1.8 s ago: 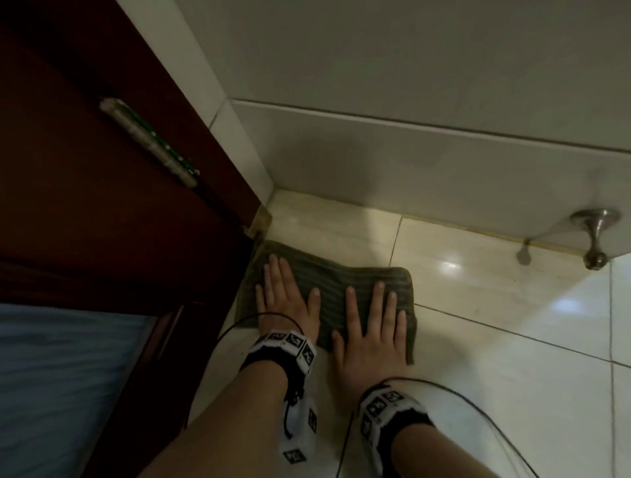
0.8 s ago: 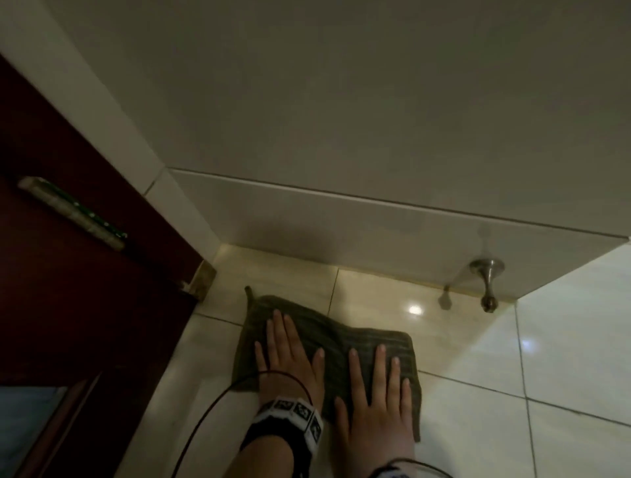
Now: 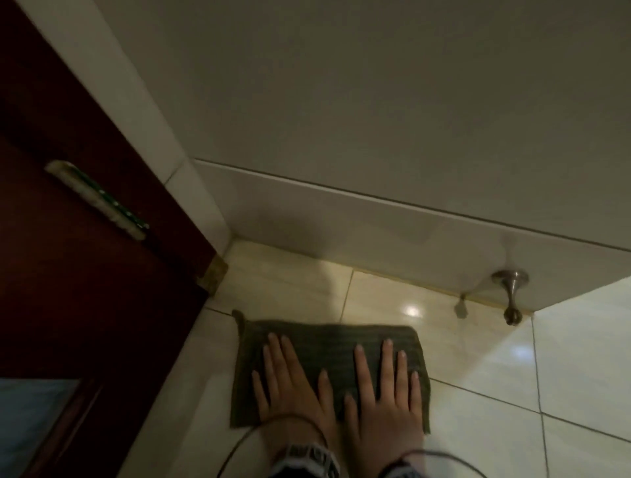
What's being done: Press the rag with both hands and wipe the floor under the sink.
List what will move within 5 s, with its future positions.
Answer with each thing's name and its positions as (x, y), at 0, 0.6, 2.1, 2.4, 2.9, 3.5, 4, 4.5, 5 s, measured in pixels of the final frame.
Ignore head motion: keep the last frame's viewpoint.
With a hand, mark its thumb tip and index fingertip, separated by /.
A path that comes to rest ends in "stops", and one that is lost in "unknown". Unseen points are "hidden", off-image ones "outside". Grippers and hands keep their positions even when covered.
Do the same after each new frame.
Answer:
green striped rag: (330, 373) (325, 386) (342, 430) (307, 352) (235, 311) outside outside (221, 414) (251, 438)
left hand: (323, 367)/(290, 346) (320, 402)/(280, 366) (331, 459)/(301, 416) (295, 376)/(269, 345) (236, 349)/(198, 332) outside outside (211, 422)/(180, 403) (255, 459)/(220, 436)
right hand: (344, 389)/(357, 356) (341, 417)/(356, 364) (361, 440)/(357, 378) (322, 342)/(323, 296) (236, 304)/(238, 264) outside/(143, 443) outside/(201, 418) (231, 415)/(212, 372) (257, 459)/(241, 407)

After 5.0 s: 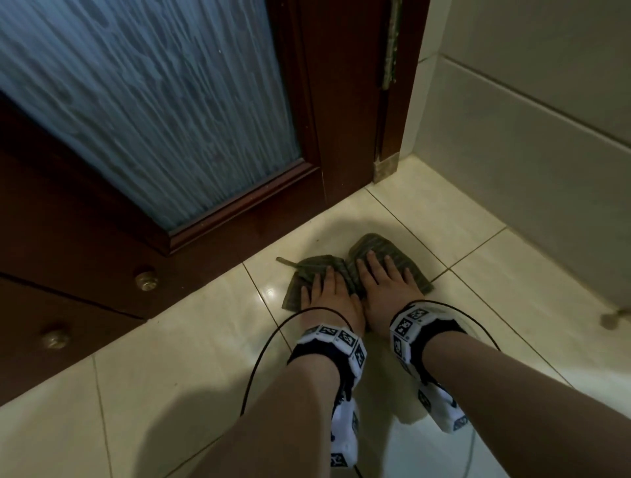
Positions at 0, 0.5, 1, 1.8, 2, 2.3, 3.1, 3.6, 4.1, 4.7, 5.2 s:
green striped rag: (355, 279) (342, 263) (344, 269) (339, 259) (339, 260) (343, 276) (372, 237) (344, 234) (281, 287) (274, 371) (242, 312)
left hand: (352, 290)/(335, 266) (337, 266)/(320, 238) (340, 278)/(326, 249) (334, 259)/(319, 233) (334, 260)/(319, 233) (345, 287)/(330, 263) (358, 246)/(331, 222) (334, 251)/(307, 231) (275, 306)/(237, 289) (275, 400)/(242, 386) (222, 335)/(193, 310)
right hand: (353, 291)/(359, 259) (340, 273)/(346, 239) (341, 286)/(348, 249) (331, 287)/(340, 240) (332, 286)/(340, 241) (339, 309)/(345, 261) (380, 230)/(393, 204) (341, 225)/(349, 197) (282, 280)/(283, 244) (276, 369)/(276, 326) (238, 310)/(246, 271)

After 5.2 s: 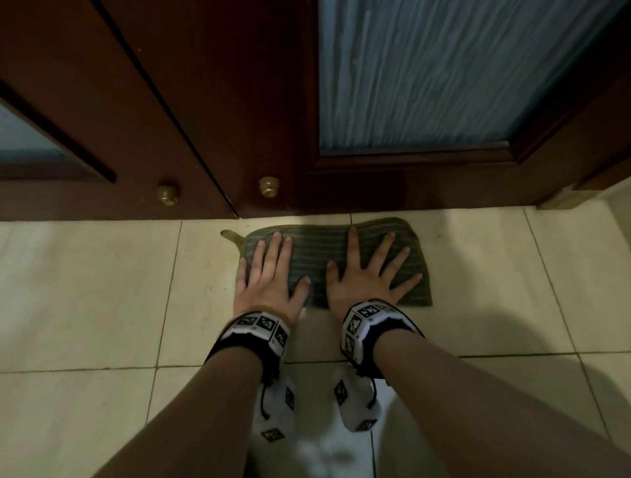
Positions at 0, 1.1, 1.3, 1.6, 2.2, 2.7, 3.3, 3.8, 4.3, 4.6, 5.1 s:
green striped rag: (330, 264) (331, 264) (331, 273) (327, 249) (328, 248) (355, 245) (301, 247) (328, 337) (331, 338) (331, 340) (323, 395)
left hand: (304, 276)/(285, 234) (321, 268)/(293, 233) (320, 277)/(292, 242) (318, 249)/(289, 215) (331, 254)/(315, 219) (365, 248)/(348, 216) (292, 253)/(282, 221) (328, 352)/(308, 311) (331, 355)/(312, 313) (331, 354)/(313, 308) (323, 413)/(302, 364)
right hand: (328, 260)/(353, 227) (346, 279)/(358, 237) (346, 285)/(358, 242) (342, 256)/(353, 217) (350, 261)/(358, 221) (370, 255)/(388, 220) (304, 260)/(329, 221) (335, 369)/(356, 320) (337, 372)/(359, 324) (340, 366)/(359, 324) (337, 426)/(358, 373)

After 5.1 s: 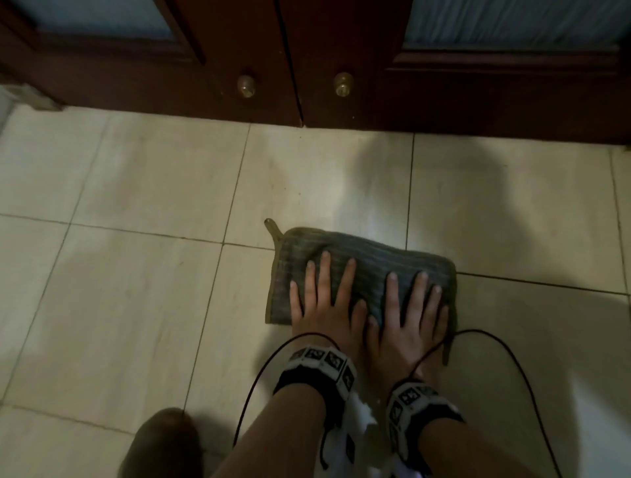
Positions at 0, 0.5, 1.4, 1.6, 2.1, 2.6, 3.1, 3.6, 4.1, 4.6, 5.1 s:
green striped rag: (363, 288) (340, 340) (307, 424) (285, 342) (298, 261) (312, 299) (365, 237) (274, 239) (337, 226) (354, 236) (287, 223)
left hand: (361, 301)/(348, 259) (328, 365)/(321, 324) (292, 428)/(258, 382) (269, 335)/(239, 300) (286, 257)/(261, 220) (301, 290)/(280, 248) (354, 231)/(346, 193) (263, 228)/(240, 196) (321, 210)/(311, 176) (347, 224)/(330, 187) (273, 211)/(261, 175)
right hand: (372, 314)/(397, 278) (353, 370)/(378, 322) (327, 440)/(324, 388) (301, 355)/(302, 310) (306, 276)/(310, 236) (319, 317)/(329, 277) (365, 264)/(382, 232) (288, 250)/(292, 212) (343, 238)/(360, 201) (361, 251)/(376, 215) (294, 234)/(308, 197)

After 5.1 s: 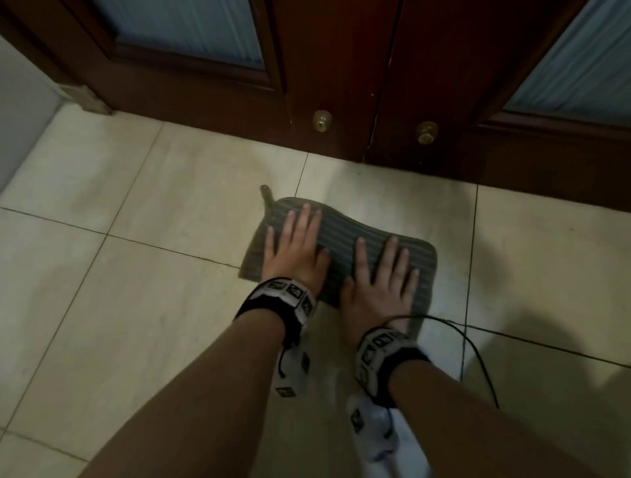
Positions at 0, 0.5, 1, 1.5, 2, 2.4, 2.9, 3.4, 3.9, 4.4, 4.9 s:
green striped rag: (340, 262) (355, 302) (360, 247) (364, 249) (370, 283) (368, 282) (387, 270) (371, 208) (318, 205) (374, 251) (337, 276)
left hand: (326, 247)/(317, 209) (342, 283)/(334, 233) (359, 222)/(364, 180) (361, 243)/(355, 199) (364, 287)/(358, 245) (357, 282)/(358, 244) (373, 277)/(374, 237) (356, 208)/(350, 177) (307, 206)/(296, 174) (361, 247)/(355, 219) (324, 274)/(315, 238)
right hand: (348, 276)/(368, 239) (360, 327)/(376, 287) (358, 267)/(381, 243) (367, 268)/(388, 228) (386, 311)/(405, 263) (375, 302)/(405, 265) (410, 276)/(455, 258) (389, 212)/(424, 188) (344, 207)/(370, 181) (391, 251)/(431, 234) (367, 292)/(398, 258)

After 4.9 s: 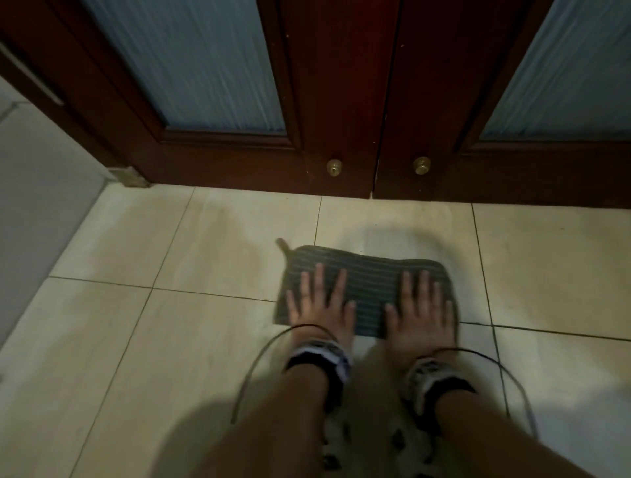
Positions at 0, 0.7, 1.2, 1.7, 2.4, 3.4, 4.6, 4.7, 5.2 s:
green striped rag: (367, 296) (302, 322) (335, 435) (203, 384) (214, 383) (160, 405) (163, 391) (209, 400) (260, 378)
left hand: (354, 295)/(341, 265) (280, 327)/(269, 293) (348, 466)/(303, 443) (212, 405)/(167, 417) (220, 397)/(178, 409) (154, 429)/(113, 441) (173, 422)/(132, 427) (228, 433)/(185, 436) (256, 411)/(222, 401)
right hand: (397, 304)/(417, 272) (321, 344)/(338, 309) (356, 417)/(345, 371) (220, 370)/(201, 332) (229, 361)/(211, 328) (183, 386)/(162, 351) (177, 377)/(161, 340) (220, 383)/(202, 345) (281, 367)/(266, 324)

